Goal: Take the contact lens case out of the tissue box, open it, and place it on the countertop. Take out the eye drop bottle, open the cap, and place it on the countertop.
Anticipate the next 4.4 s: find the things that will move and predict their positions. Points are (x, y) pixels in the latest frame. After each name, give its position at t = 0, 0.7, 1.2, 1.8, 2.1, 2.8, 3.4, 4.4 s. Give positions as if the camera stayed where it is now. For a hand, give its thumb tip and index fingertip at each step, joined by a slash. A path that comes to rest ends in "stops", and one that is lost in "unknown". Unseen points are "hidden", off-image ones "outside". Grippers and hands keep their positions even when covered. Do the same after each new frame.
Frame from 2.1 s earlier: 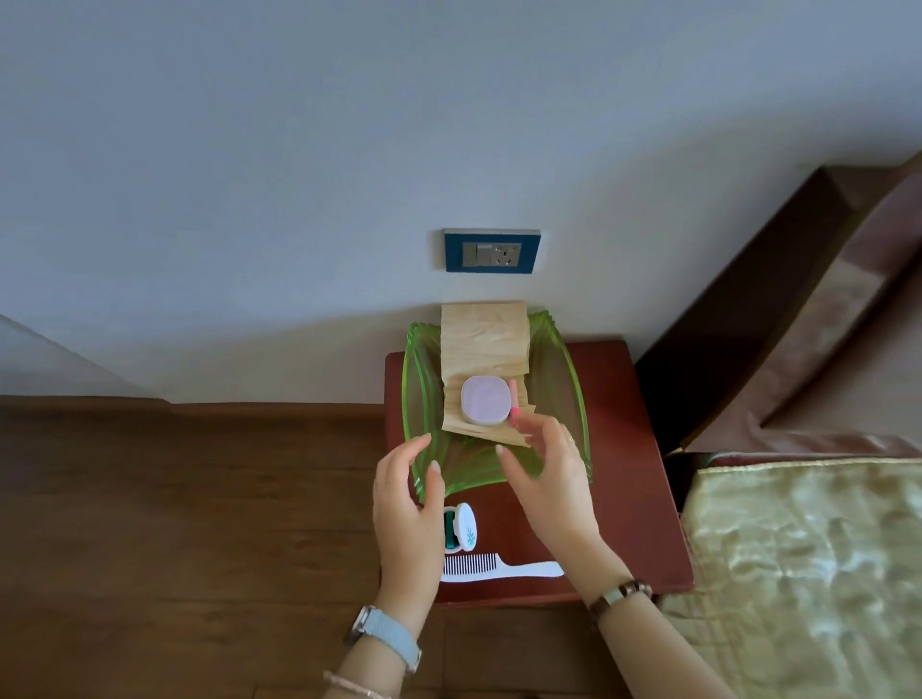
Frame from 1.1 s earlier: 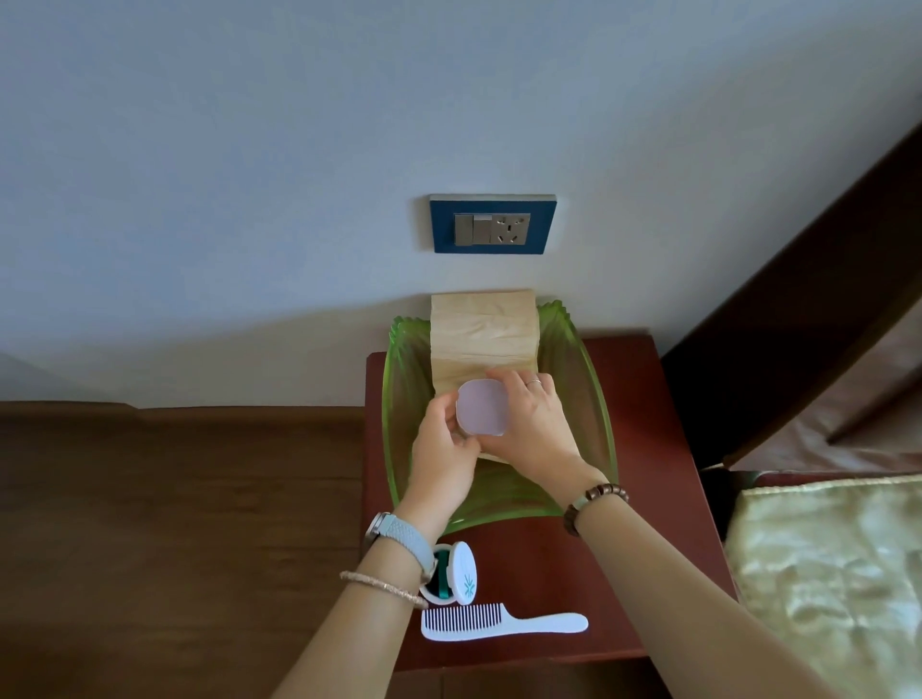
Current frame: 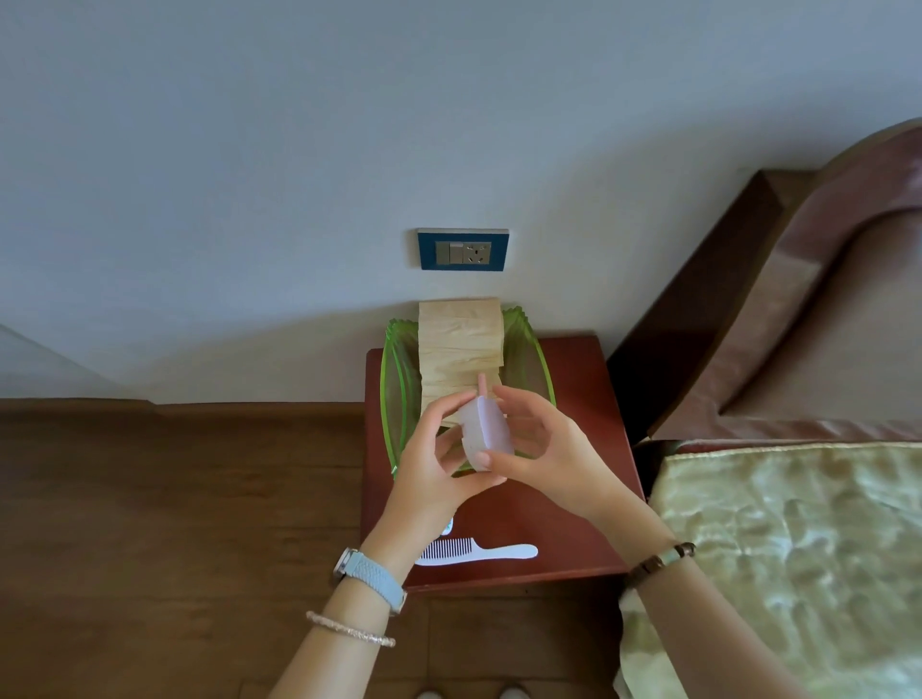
lavender square compact case: (484, 431) (494, 443) (499, 464) (499, 500) (501, 515) (505, 529) (508, 506) (509, 504)
left hand: (510, 479)/(484, 401) (484, 417)/(502, 406) (495, 443)/(514, 446) (489, 474)/(511, 471) (491, 487)/(516, 498) (480, 533)/(484, 532) (493, 522)/(474, 512) (502, 521)/(498, 501)
right hand: (477, 463)/(490, 394) (490, 486)/(491, 402) (495, 509)/(488, 417) (505, 530)/(486, 445) (509, 545)/(490, 461) (528, 515)/(532, 496) (538, 490)/(528, 491) (579, 474)/(561, 485)

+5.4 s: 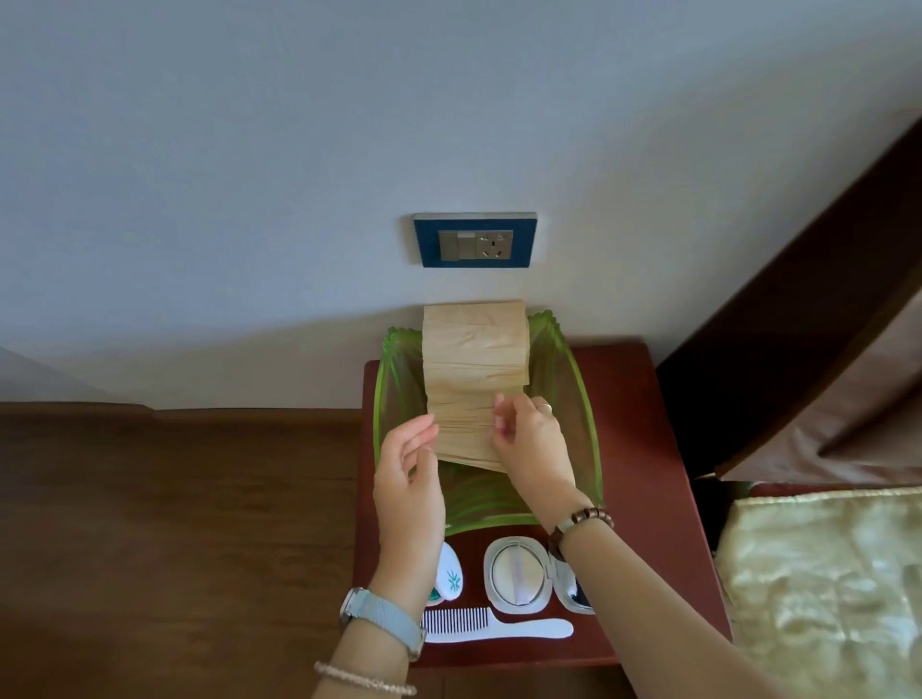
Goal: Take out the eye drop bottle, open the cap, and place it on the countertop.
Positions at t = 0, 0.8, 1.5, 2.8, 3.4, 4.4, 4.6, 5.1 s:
small pale pink tube bottle: (500, 401) (477, 447) (533, 642) outside outside outside (563, 688) outside
bright pink cap with applicator wand: (500, 424) (516, 425) (559, 640) outside outside outside (761, 694) (842, 696)
left hand: (420, 452)/(434, 417) (488, 465)/(487, 430) (552, 651)/(566, 635) outside outside outside/(564, 697) (572, 698)/(577, 692) outside
right hand: (503, 426)/(501, 416) (498, 431)/(504, 429) (549, 602)/(577, 620) outside/(602, 675) outside/(619, 698) (732, 690)/(719, 679) (767, 676)/(744, 691) outside/(804, 665)

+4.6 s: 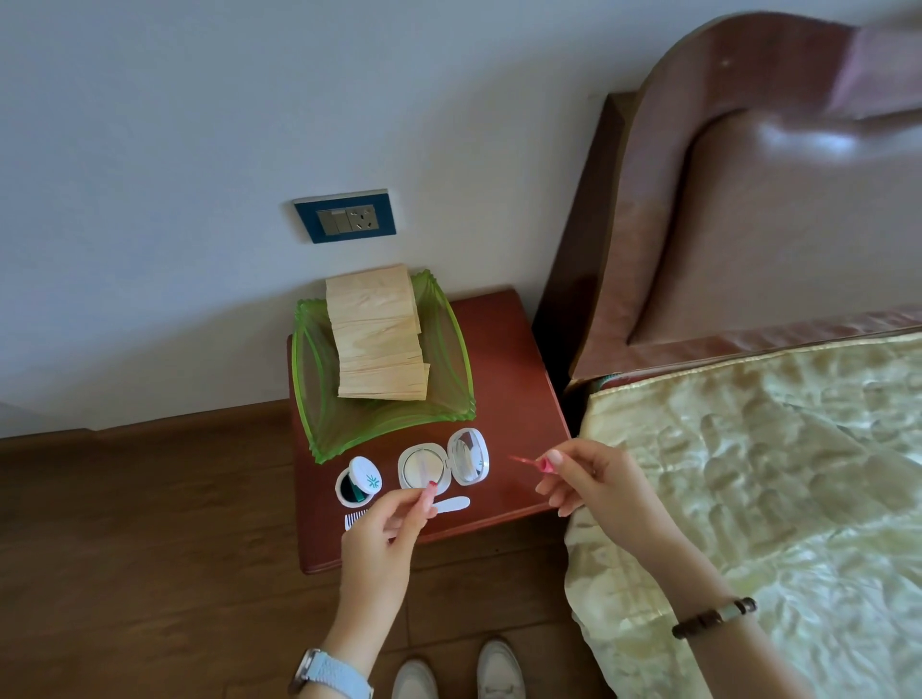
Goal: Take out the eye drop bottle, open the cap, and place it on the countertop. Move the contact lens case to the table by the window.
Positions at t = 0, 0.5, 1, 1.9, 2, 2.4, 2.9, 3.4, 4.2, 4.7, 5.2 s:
small round white compact case with green inside: (357, 483) (357, 483) (357, 483) (357, 483) (357, 483) (357, 483) (357, 483) (357, 483) (350, 481) (351, 481) (330, 492)
small pale pink tube bottle: (428, 494) (492, 492) (527, 475) stops
bright pink cap with applicator wand: (543, 464) (580, 447) (598, 464) (549, 466) stops
left hand: (432, 496)/(439, 496) (492, 481)/(501, 493) (529, 478)/(532, 469) (532, 475)/(537, 463) (533, 475)/(536, 463) (531, 479)/(530, 456) (511, 507)/(505, 482) (379, 532)/(367, 505) (359, 505)/(335, 473) (363, 505)/(340, 474) (344, 513)/(319, 484)
right hand: (551, 456)/(539, 469) (593, 461)/(570, 443) (590, 474)/(591, 467) (547, 476)/(546, 466) (547, 478)/(547, 466) (547, 482)/(547, 460) (564, 505)/(580, 478) (467, 527)/(478, 508) (359, 489)/(365, 464) (358, 487)/(362, 464) (346, 490)/(341, 471)

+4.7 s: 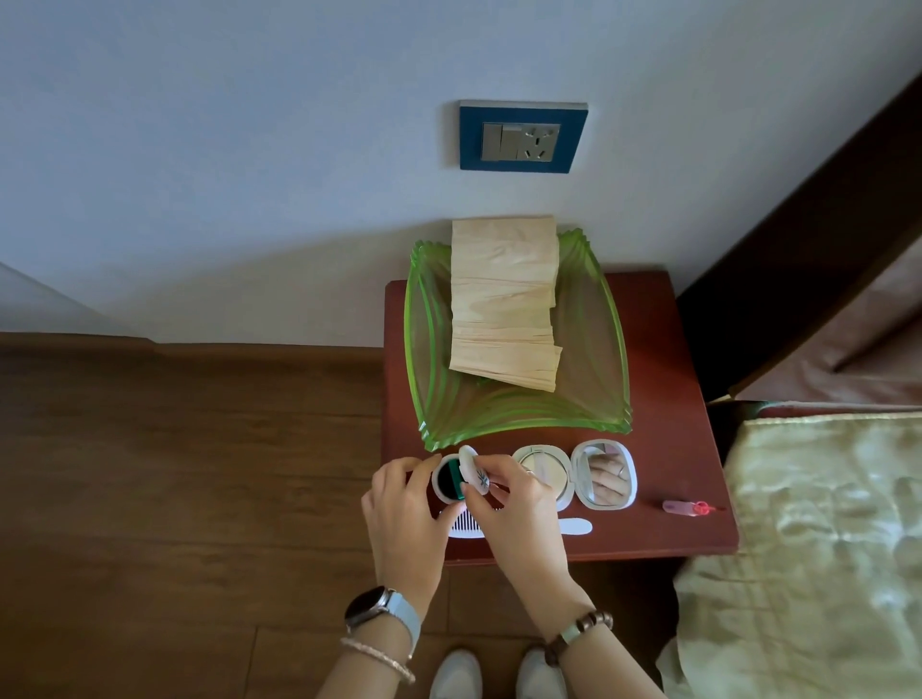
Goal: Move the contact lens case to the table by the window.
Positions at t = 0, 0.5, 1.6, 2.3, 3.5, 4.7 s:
small round white compact case with green inside: (457, 477) (445, 492) hidden hidden hidden outside
left hand: (464, 506)/(442, 465) (453, 520)/(428, 478) unknown

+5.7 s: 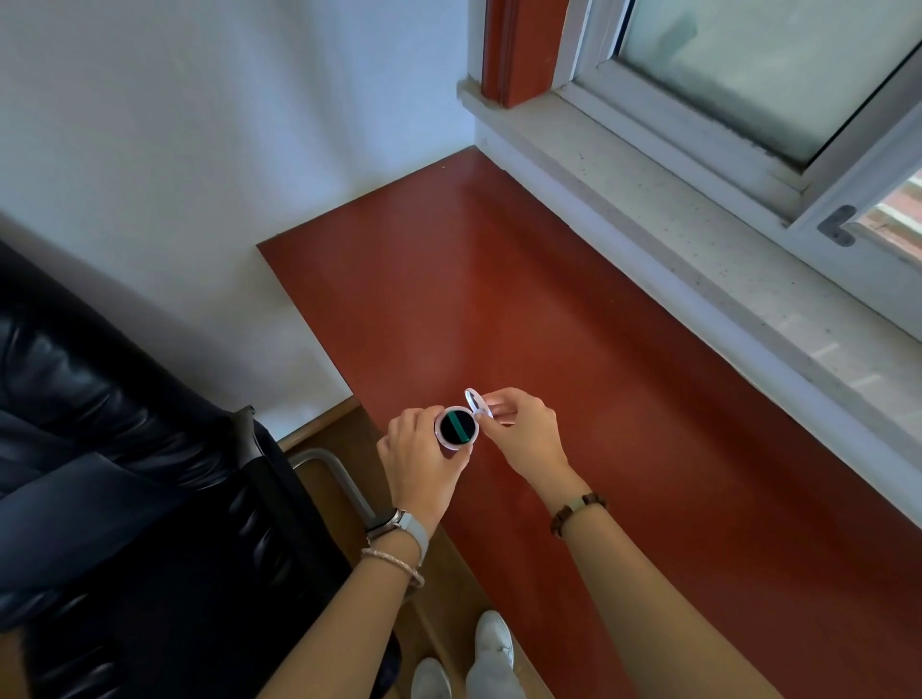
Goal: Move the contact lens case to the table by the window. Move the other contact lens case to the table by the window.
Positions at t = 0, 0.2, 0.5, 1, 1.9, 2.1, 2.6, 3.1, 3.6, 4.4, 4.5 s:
left hand: (470, 437)/(442, 411) (471, 441)/(440, 410) (459, 425)/(438, 395) (393, 403)/(425, 378) outside unknown
right hand: (476, 410)/(481, 407) (478, 417)/(486, 404) (501, 402)/(510, 383) (617, 447)/(601, 430) unknown

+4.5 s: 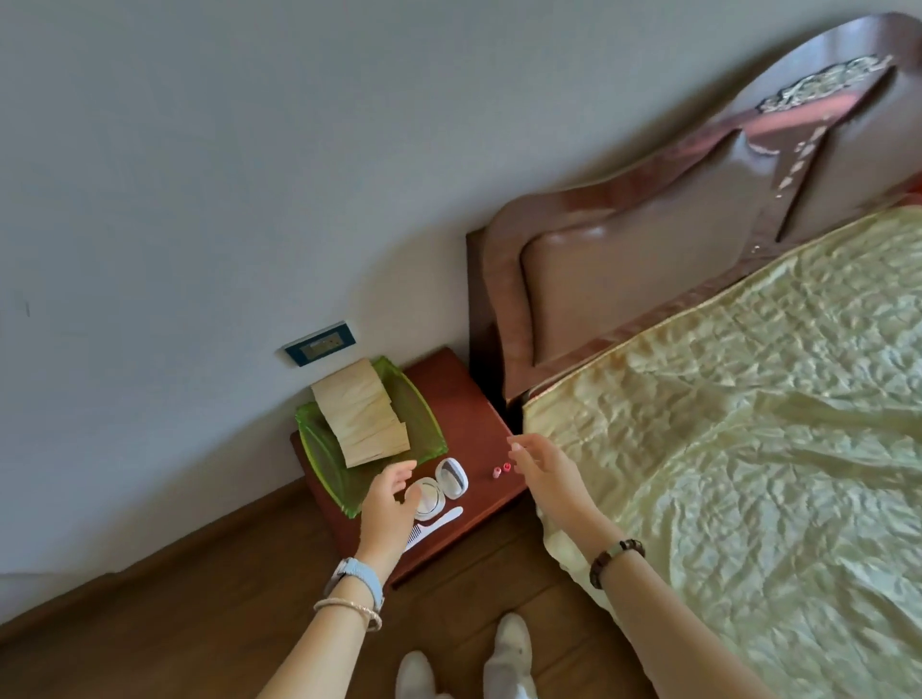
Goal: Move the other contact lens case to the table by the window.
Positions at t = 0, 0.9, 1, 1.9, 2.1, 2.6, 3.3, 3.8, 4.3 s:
lavender square compact case: (436, 490) (435, 489) (436, 487) (368, 491) (297, 513) outside outside outside outside
left hand: (417, 483)/(417, 463) (433, 513)/(412, 476) (435, 514)/(414, 475) (374, 522)/(335, 485) (305, 548)/(255, 511) outside outside outside outside
right hand: (516, 444)/(506, 439) (460, 474)/(458, 470) (460, 474)/(456, 474) (391, 465)/(387, 468) (314, 480)/(313, 486) outside outside outside outside

